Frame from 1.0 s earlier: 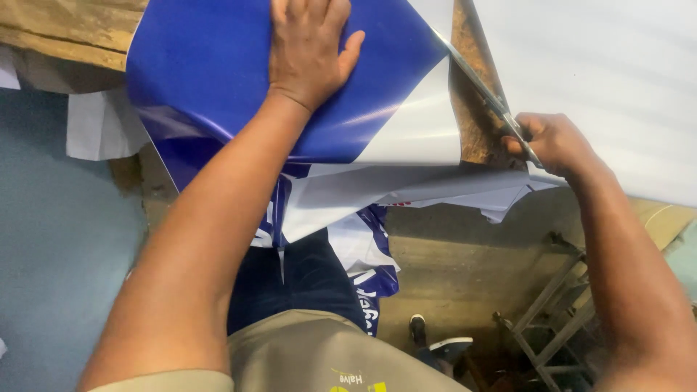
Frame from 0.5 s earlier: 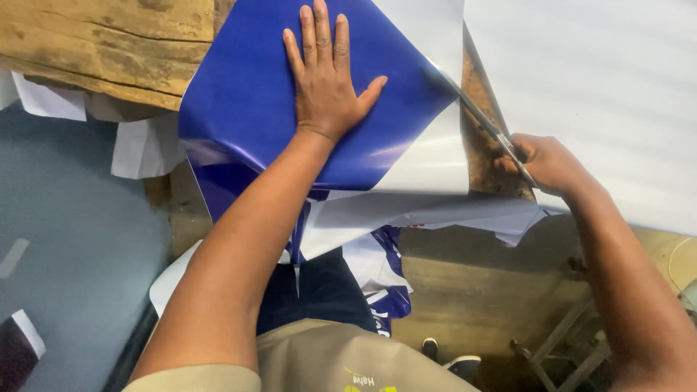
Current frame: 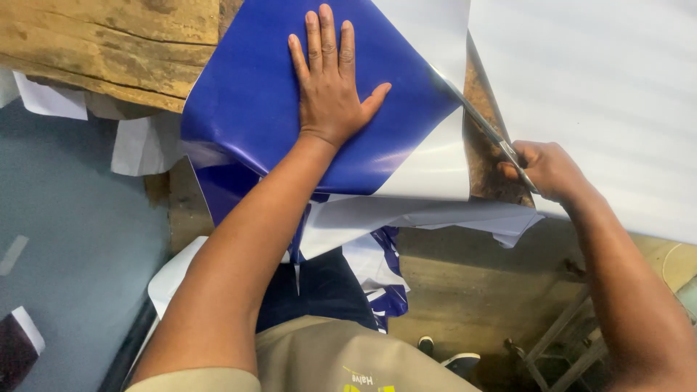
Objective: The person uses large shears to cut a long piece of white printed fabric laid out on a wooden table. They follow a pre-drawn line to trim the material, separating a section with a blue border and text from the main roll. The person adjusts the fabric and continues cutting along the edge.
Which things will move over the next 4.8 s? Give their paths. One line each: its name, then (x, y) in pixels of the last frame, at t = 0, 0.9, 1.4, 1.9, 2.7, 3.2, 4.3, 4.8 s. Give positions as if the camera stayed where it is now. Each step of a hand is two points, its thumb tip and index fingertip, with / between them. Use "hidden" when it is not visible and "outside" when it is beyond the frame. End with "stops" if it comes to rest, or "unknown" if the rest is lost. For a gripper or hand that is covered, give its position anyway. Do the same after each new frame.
large metal shears: (498, 139) (479, 120) (478, 122) (463, 100) (448, 84) (446, 82) (435, 68) (436, 73)
left hand: (390, 82)/(346, 19) (391, 81)/(347, 21) (391, 80)/(347, 20) (392, 81)/(346, 20) (393, 80)/(346, 19) (394, 81)/(348, 20) (343, 8)/outside outside
right hand: (503, 171)/(507, 170) (482, 154)/(492, 156) (480, 155)/(486, 153) (453, 139)/(482, 141) (436, 123)/(453, 118) (438, 127)/(447, 118) (420, 111)/(443, 112) (422, 109)/(459, 113)

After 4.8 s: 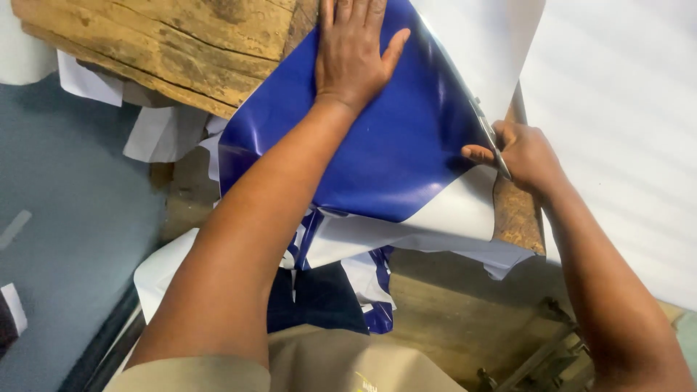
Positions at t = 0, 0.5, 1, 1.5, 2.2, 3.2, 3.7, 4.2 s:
large metal shears: (480, 115) (478, 111) (469, 88) (469, 88) (460, 68) (453, 48) (638, 66) hidden
left hand: (408, 27)/outside (410, 28)/outside (410, 27)/outside (409, 26)/outside (406, 22)/outside (391, 31)/outside (386, 30)/outside (382, 25)/outside
right hand: (461, 147)/(495, 156) (461, 150)/(503, 155) (455, 130)/(494, 135) (453, 131)/(486, 137) (444, 114)/(493, 115) (444, 101)/(495, 102) (589, 104)/(622, 122) (448, 241)/(442, 241)

